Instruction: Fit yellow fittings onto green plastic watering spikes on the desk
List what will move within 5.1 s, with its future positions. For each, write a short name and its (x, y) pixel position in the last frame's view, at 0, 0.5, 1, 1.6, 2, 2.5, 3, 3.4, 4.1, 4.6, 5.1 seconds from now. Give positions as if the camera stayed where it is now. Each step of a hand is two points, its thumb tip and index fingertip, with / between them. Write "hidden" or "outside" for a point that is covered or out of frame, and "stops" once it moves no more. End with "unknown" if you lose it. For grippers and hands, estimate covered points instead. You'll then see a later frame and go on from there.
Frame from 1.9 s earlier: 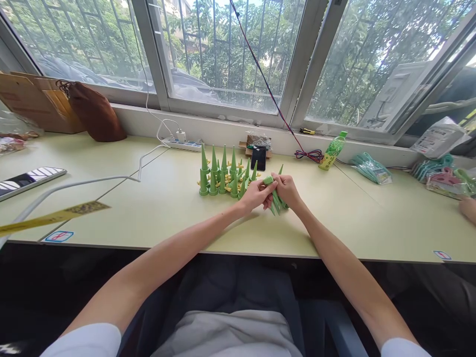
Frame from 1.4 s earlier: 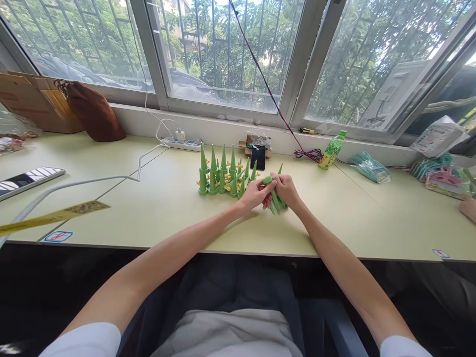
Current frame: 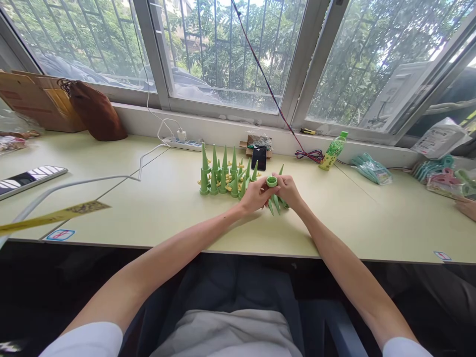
green plastic watering spike: (273, 189) (273, 190) (272, 191) (267, 185) (267, 184) (267, 183) (265, 183) (264, 183) (264, 183) (265, 187) (265, 182)
left hand: (281, 188)/(272, 191) (282, 186)/(272, 191) (278, 178)/(271, 192) (272, 171)/(264, 184) (272, 173)/(262, 186) (274, 178)/(266, 187) (270, 175)/(267, 184) (269, 175)/(265, 184) (269, 176)/(265, 186) (270, 178)/(267, 185) (273, 183)/(267, 186)

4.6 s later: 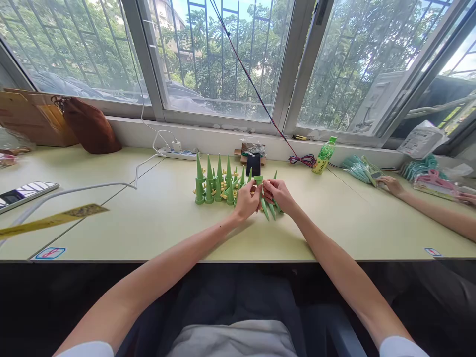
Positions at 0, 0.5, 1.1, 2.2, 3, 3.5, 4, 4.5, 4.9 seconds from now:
right hand: (263, 181)/(267, 192) (262, 180)/(268, 192) (268, 177)/(269, 193) (265, 179)/(266, 188) (268, 177)/(264, 183) stops

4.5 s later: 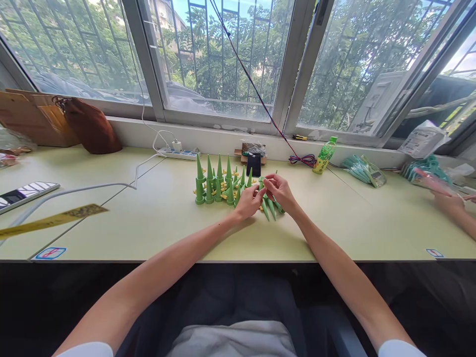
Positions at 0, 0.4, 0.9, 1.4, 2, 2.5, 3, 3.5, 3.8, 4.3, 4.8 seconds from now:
left hand: (268, 188)/(260, 197) (269, 188)/(260, 197) (270, 187)/(259, 196) (270, 187)/(262, 195) (269, 186)/(265, 188) (269, 184)/(263, 190) (269, 189)/(265, 191) (270, 185)/(262, 193) (272, 188)/(264, 193) (270, 185)/(261, 194) (260, 179)/(262, 194)
right hand: (264, 180)/(266, 182) (264, 179)/(266, 183) (264, 180)/(264, 182) (267, 176)/(263, 181) (269, 175)/(269, 184) (267, 176)/(270, 187) (267, 177)/(272, 188) (266, 179)/(270, 190) stops

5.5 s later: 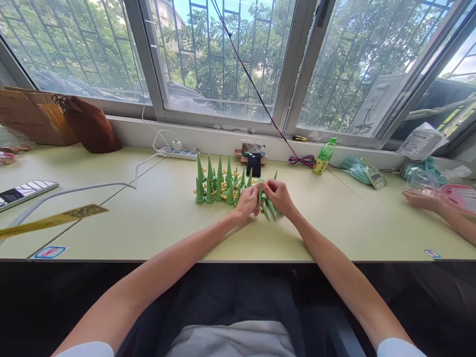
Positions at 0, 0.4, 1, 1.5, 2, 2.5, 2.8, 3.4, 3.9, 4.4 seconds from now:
green plastic watering spike: (260, 195) (260, 195) (263, 194) (267, 196) (269, 202) stops
left hand: (262, 181)/(261, 196) (262, 182)/(261, 197) (267, 185)/(263, 195) (268, 199)/(266, 187) (256, 203)/(261, 190) (256, 200)/(259, 194) (257, 206)/(260, 205) (257, 206)/(258, 210) (258, 206)/(257, 211) (262, 196)/(261, 199)
right hand: (260, 184)/(269, 193) (261, 188)/(270, 193) (264, 179)/(271, 193) (278, 170)/(274, 190) (275, 172)/(273, 191) (263, 180)/(271, 193) stops

